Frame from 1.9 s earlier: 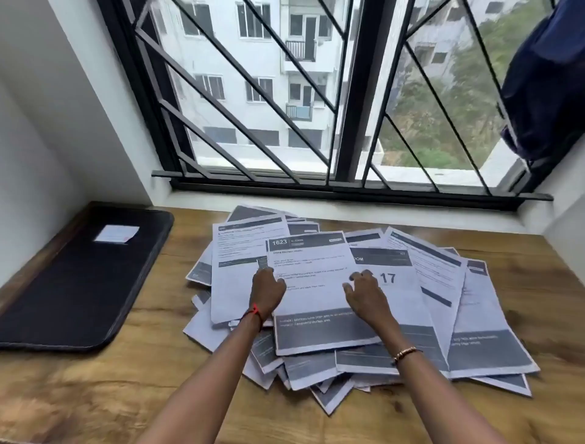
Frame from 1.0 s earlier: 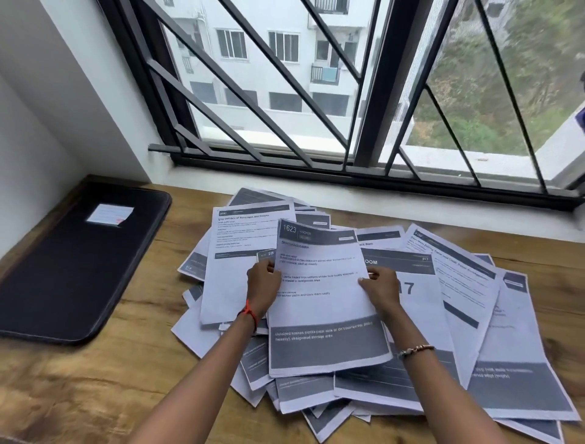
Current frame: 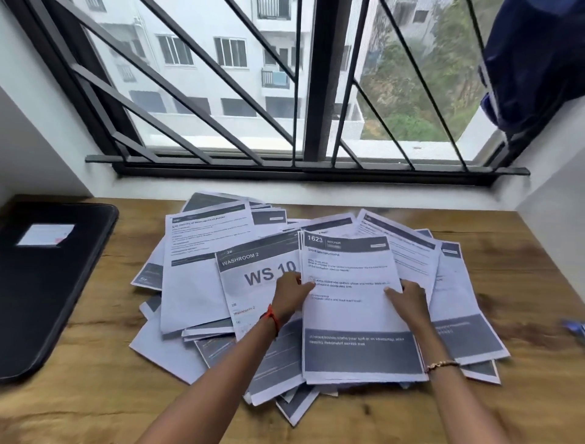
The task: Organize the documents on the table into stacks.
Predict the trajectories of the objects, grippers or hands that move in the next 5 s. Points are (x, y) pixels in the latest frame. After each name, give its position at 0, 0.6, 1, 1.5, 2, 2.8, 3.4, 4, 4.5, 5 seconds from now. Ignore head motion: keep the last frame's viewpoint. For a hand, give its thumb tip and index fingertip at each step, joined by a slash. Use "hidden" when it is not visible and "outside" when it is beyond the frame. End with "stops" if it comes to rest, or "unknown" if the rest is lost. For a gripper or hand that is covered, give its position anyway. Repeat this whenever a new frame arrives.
stack of printed sheets with 1623 top page: (356, 306) (303, 304) (286, 315) (229, 271) (215, 270) (219, 272) (218, 269) (209, 194) (218, 224) (223, 222)
left hand: (314, 283)/(313, 285) (250, 298)/(236, 287) (238, 299)/(236, 287) (177, 262)/(170, 247) (171, 260)/(171, 258) (181, 258)/(184, 241) (185, 251)/(185, 244) (162, 187)/(159, 179) (178, 233)/(177, 226) (185, 225)/(187, 218)
right hand: (387, 289)/(388, 288) (330, 276)/(332, 270) (309, 283)/(309, 274) (264, 255)/(260, 243) (238, 252)/(258, 245) (252, 244)/(276, 234) (251, 249)/(253, 236) (249, 185)/(257, 167) (246, 237)/(256, 228) (250, 232)/(258, 217)

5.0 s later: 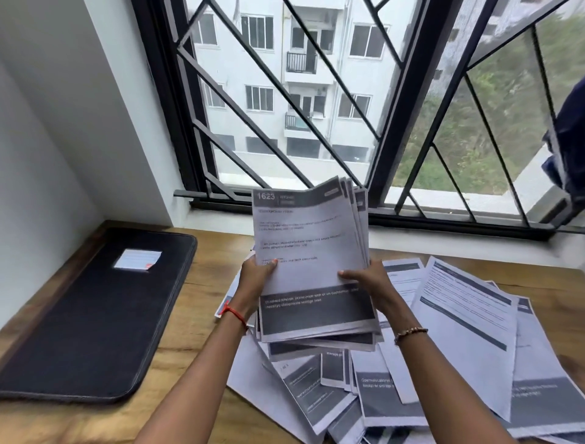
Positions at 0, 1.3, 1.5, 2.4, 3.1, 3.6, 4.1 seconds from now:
stack of printed sheets with 1623 top page: (311, 262) (330, 312) (337, 303) (355, 295) (364, 294) (352, 311) (323, 306)
WS 18 living room sheet: (232, 293) (232, 293) (259, 269) (271, 284) (276, 297) (276, 299) (258, 291)
left hand: (276, 262)/(275, 254) (299, 303)/(278, 269) (277, 290)/(257, 279) (237, 309)/(246, 285) (296, 340)/(277, 297) (266, 309)/(275, 291) (267, 311)/(247, 302)
right hand: (338, 274)/(343, 259) (353, 323)/(348, 315) (364, 310)/(367, 312) (377, 311)/(374, 313) (395, 318)/(383, 307) (383, 325)/(372, 321) (351, 312)/(345, 301)

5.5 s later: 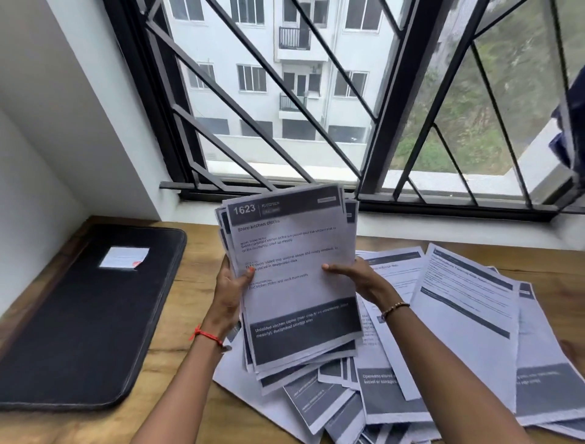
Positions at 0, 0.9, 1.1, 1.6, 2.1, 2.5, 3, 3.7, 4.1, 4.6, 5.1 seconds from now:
stack of printed sheets with 1623 top page: (292, 276) (460, 259) (495, 272) (485, 278) (467, 330) (476, 327) (430, 334) (435, 327) (520, 340) (515, 346) (438, 318)
left hand: (255, 269)/(249, 248) (406, 251)/(390, 228) (446, 262)/(429, 241) (460, 260)/(447, 250) (435, 305)/(413, 295) (446, 297)/(438, 291) (387, 331)/(370, 318) (394, 318)/(379, 296) (482, 337)/(449, 296) (481, 356)/(470, 315) (395, 310)/(396, 291)
right hand: (322, 270)/(320, 255) (490, 286)/(518, 271) (522, 293)/(550, 280) (528, 287)/(539, 275) (499, 325)/(507, 331) (504, 324)/(502, 317) (449, 307)/(444, 289) (458, 311)/(451, 296) (541, 322)/(534, 312) (538, 323)/(537, 316) (470, 295)/(465, 293)

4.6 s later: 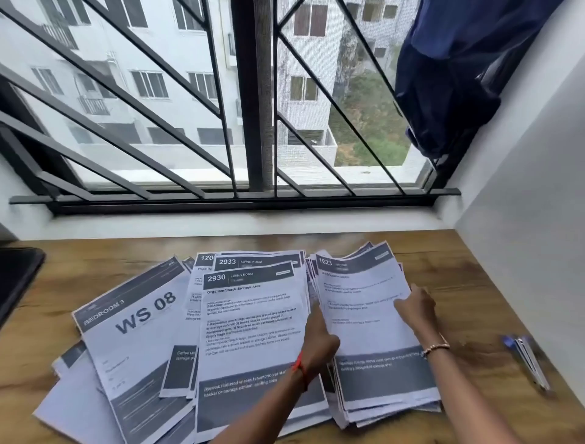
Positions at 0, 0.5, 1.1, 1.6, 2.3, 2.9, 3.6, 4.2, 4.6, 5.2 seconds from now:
stack of printed sheets with 1623 top page: (373, 328) (297, 310) (258, 330) (254, 327) (342, 301) (364, 324) (314, 301) (249, 318) (237, 319) (177, 327)
left hand: (331, 343)/(332, 303) (246, 308)/(259, 288) (216, 328)/(207, 316) (213, 316)/(205, 297) (274, 294)/(257, 290) (321, 319)/(316, 325) (259, 303)/(269, 275) (197, 318)/(184, 302) (193, 315)/(191, 299) (128, 332)/(118, 320)
right hand: (397, 302)/(400, 296) (330, 283)/(327, 282) (275, 314)/(300, 299) (278, 317)/(286, 294) (364, 303)/(365, 286) (391, 311)/(381, 294) (346, 287)/(341, 278) (278, 303)/(296, 291) (260, 305)/(275, 291) (206, 298)/(212, 289)

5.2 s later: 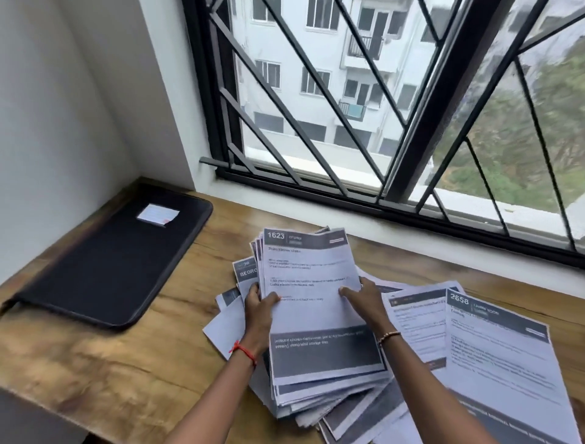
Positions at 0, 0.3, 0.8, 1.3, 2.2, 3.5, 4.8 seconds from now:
stack of printed sheets with 1623 top page: (315, 307) (299, 316) (296, 322) (294, 327) (379, 316) (500, 379) (469, 362)
left hand: (282, 296)/(277, 283) (260, 315)/(246, 304) (257, 324)/(240, 296) (258, 328)/(237, 304) (355, 305)/(348, 279) (465, 354)/(458, 323) (440, 337)/(422, 309)
right hand: (342, 290)/(344, 283) (324, 299)/(335, 286) (312, 305)/(339, 280) (313, 304)/(332, 278) (415, 301)/(424, 297) (540, 368)/(553, 373) (479, 342)/(485, 340)

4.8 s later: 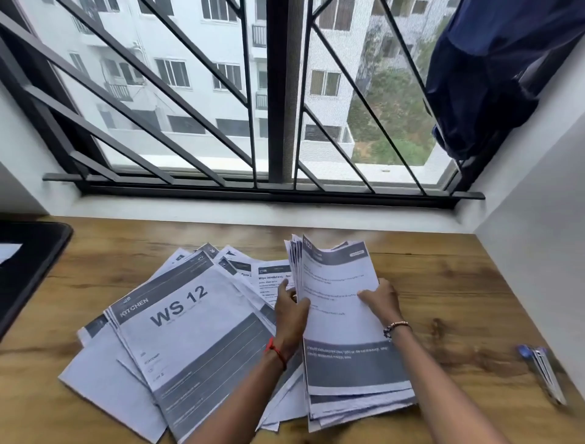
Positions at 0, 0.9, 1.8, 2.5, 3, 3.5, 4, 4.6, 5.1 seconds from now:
stack of printed sheets with 1623 top page: (347, 316) (216, 327) (228, 332) (219, 339) (241, 338) (236, 342) (242, 338) (230, 262) (218, 260)
left hand: (311, 302)/(300, 280) (169, 336)/(166, 323) (170, 335)/(172, 286) (168, 350)/(168, 346) (190, 326)/(192, 308) (185, 353)/(162, 341) (185, 331)/(178, 307) (177, 247)/(172, 230) (179, 264)/(176, 239)
right hand: (359, 294)/(365, 291) (225, 290)/(222, 283) (234, 292)/(244, 282) (233, 291)/(226, 277) (237, 291)/(243, 279) (259, 291)/(257, 278) (246, 298)/(257, 277) (260, 245)/(274, 226) (245, 267)/(257, 241)

